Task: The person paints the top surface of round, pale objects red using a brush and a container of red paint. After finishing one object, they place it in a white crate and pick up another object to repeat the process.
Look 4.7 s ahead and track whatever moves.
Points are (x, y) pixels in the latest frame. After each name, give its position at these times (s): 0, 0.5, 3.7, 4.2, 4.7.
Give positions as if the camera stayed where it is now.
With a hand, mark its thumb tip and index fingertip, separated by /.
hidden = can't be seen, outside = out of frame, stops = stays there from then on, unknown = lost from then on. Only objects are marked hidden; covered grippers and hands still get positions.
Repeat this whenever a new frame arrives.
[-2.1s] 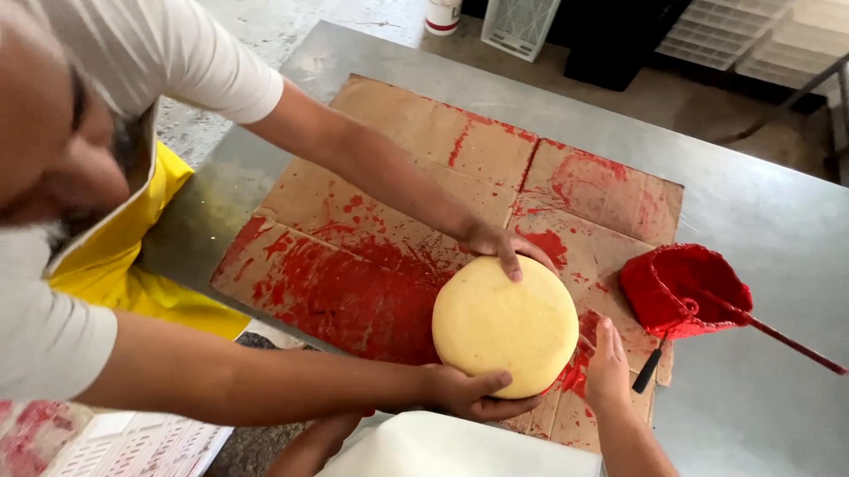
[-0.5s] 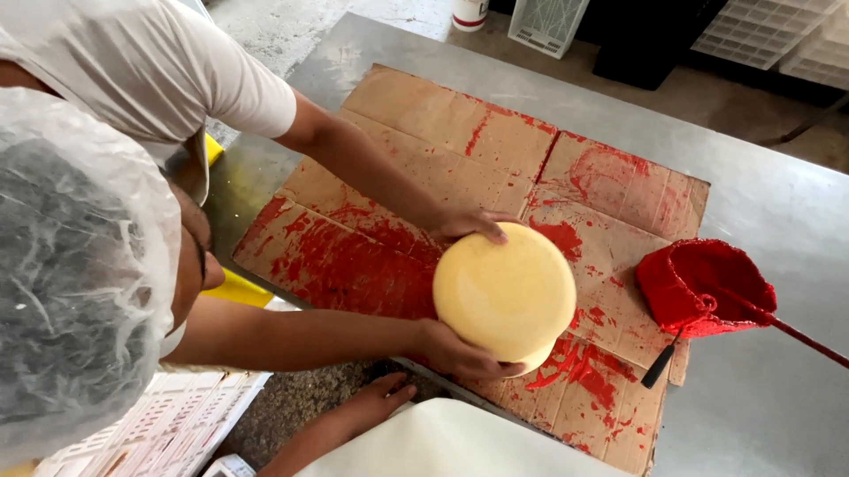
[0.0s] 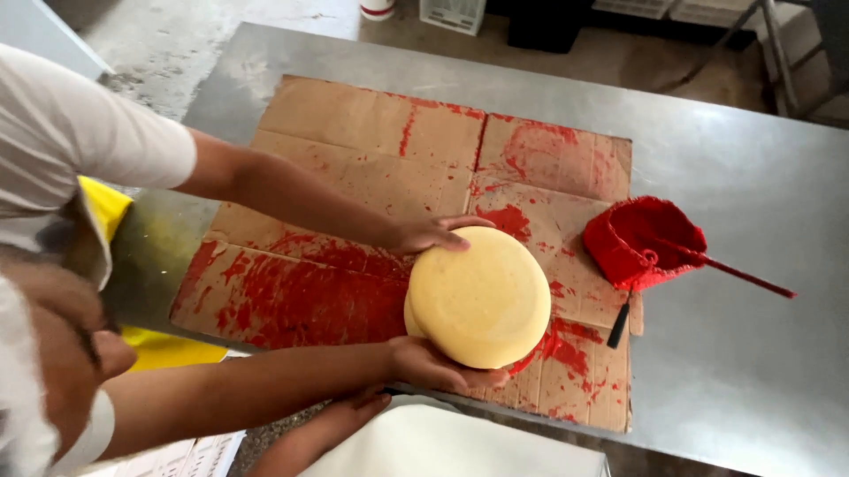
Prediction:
small paint roller with black handle: (634, 285) (634, 285) (705, 239) (707, 237) (522, 289)

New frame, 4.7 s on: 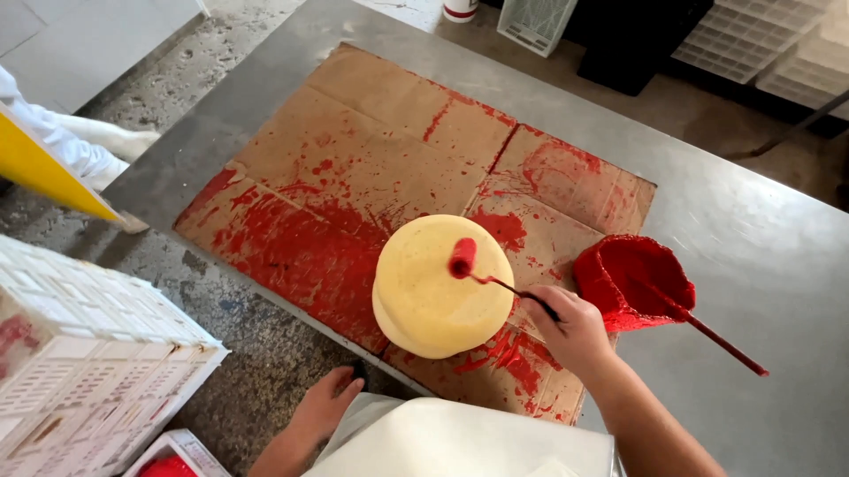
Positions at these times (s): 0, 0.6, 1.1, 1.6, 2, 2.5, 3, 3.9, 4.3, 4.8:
small paint roller with black handle: (480, 276) (481, 307) (476, 304) (475, 266) (449, 238) (464, 251) (498, 320) (453, 322) (404, 280) (402, 259)
left hand: (364, 380)/(354, 373) (380, 356)/(360, 317) (422, 325)/(383, 237) (433, 326)/(388, 241) (431, 329)/(387, 242) (445, 370)/(384, 291) (445, 354)/(393, 262) (431, 363)/(377, 280) stops
right hand: (531, 302)/(525, 294) (535, 336)/(521, 315) (527, 332)/(519, 319) (516, 298)/(513, 290) (495, 273)/(494, 264) (509, 290)/(505, 279) (542, 357)/(538, 341) (510, 351)/(500, 339) (464, 314)/(456, 303) (464, 271)/(459, 262)

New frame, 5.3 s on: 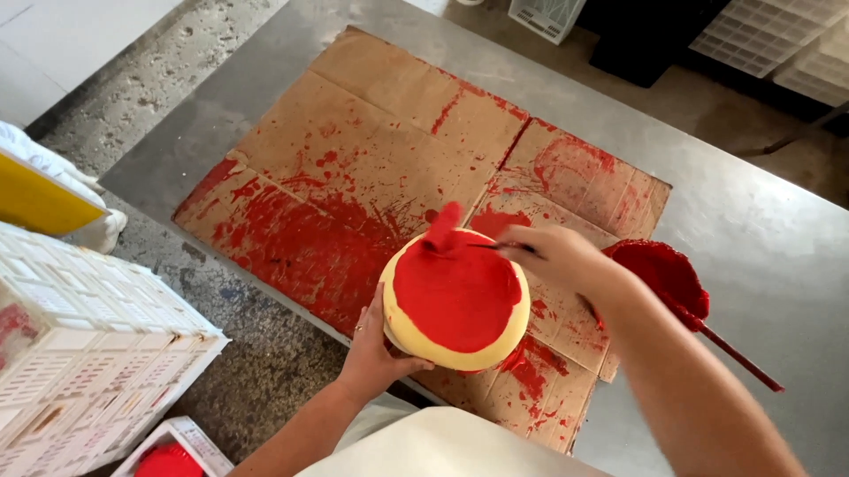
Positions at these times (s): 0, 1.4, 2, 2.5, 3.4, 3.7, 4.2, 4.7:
small paint roller with black handle: (451, 237) (518, 268) (456, 265) (405, 251) (441, 373) (386, 333) (408, 339) (528, 346)
left hand: (433, 363)/(381, 280) (432, 363)/(385, 284) (386, 352)/(352, 295) (316, 369)/(305, 330) (293, 387)/(298, 348) (306, 394)/(315, 353) (326, 392)/(334, 360) (356, 387)/(360, 355)
right hand: (508, 254)/(501, 252) (555, 321)/(548, 308) (505, 312)/(500, 298) (437, 302)/(442, 294) (463, 433)/(465, 415) (428, 395)/(430, 380) (458, 401)/(456, 384) (586, 382)/(582, 374)

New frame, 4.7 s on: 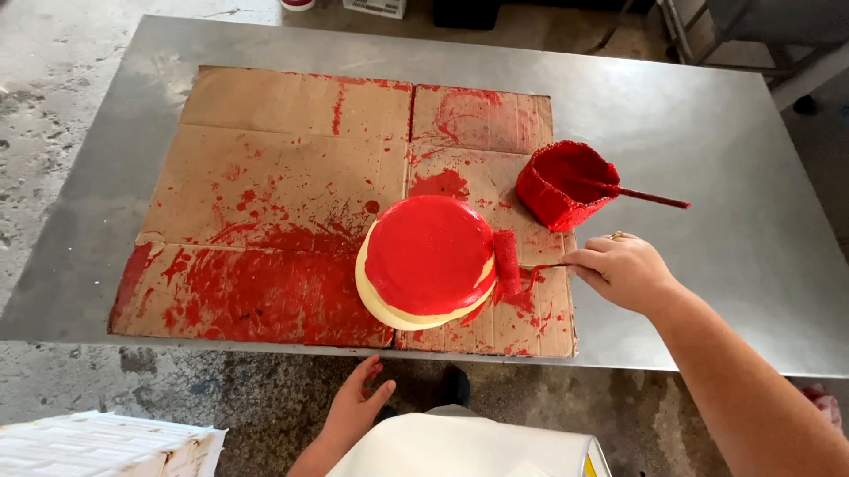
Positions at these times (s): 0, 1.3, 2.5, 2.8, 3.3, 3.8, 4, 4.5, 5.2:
small paint roller with black handle: (515, 266) (383, 244) (516, 283) (513, 249) (483, 322) (506, 298) (431, 314) (496, 308) (436, 231)
left hand: (392, 381)/(378, 355) (447, 349)/(428, 323) (414, 338)/(407, 312) (399, 353)/(397, 328) (354, 383)/(361, 362) (335, 393)/(345, 371) (334, 395)/(346, 375) (321, 405)/(335, 385) (324, 408)/(338, 389)
right hand: (572, 268)/(565, 265) (434, 241)/(424, 233) (558, 317)/(550, 321) (546, 297)/(541, 292) (534, 356)/(525, 347) (564, 325)/(547, 318) (493, 340)/(480, 327) (548, 341)/(536, 327) (495, 277)/(481, 263)

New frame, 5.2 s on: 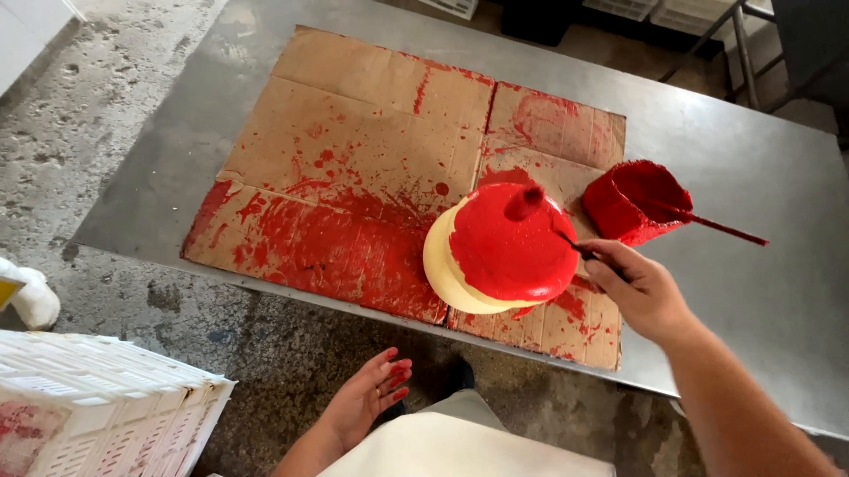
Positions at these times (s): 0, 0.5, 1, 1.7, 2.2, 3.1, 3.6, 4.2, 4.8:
small paint roller with black handle: (537, 212) (483, 263) (483, 186) (543, 176) (591, 235) (573, 266) (552, 230) (563, 229) (614, 206)
left hand: (386, 363)/(395, 350) (396, 347)/(403, 337) (416, 347)/(421, 340) (438, 328)/(441, 321) (446, 321)/(448, 314) (423, 337)/(430, 331) (427, 332)/(434, 327) (438, 295)/(449, 293) (441, 233)/(462, 246)
right hand: (591, 266)/(575, 250) (535, 230)/(508, 229) (527, 160)/(511, 162) (588, 169)/(576, 172) (645, 244)/(632, 237) (632, 290)/(611, 276) (603, 263)/(586, 246) (619, 259)/(603, 246) (589, 247)/(579, 242)

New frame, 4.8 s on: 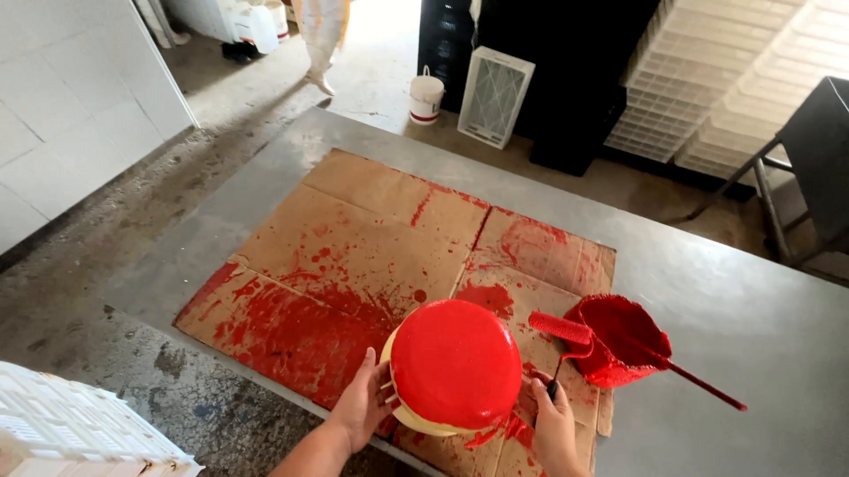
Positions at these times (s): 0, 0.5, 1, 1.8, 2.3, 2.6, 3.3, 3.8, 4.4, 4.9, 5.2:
round cheese wheel: (454, 366) (438, 362) stops
small paint roller with black handle: (568, 342) (549, 324) (531, 319) (608, 322) (607, 322) (615, 322) (659, 321) (664, 327) (627, 324) (626, 328) (557, 384)
left hand: (372, 343)/(402, 359) (346, 344)/(392, 354) (346, 357)/(391, 366) (321, 390)/(360, 404) (327, 399)/(364, 410) (319, 403)/(360, 413) (326, 404)/(366, 413) (329, 405)/(367, 413) (320, 420)/(360, 424) (329, 409)/(364, 411) (317, 381)/(350, 387)
right hand: (540, 381)/(532, 374) (518, 368)/(513, 361) (531, 370)/(528, 365) (628, 340)/(633, 346) (629, 339)/(633, 344) (648, 340)/(645, 342) (669, 368)/(668, 369) (668, 369)/(658, 370) (642, 358)/(632, 361) (645, 384)/(634, 386) (581, 443)/(572, 440)

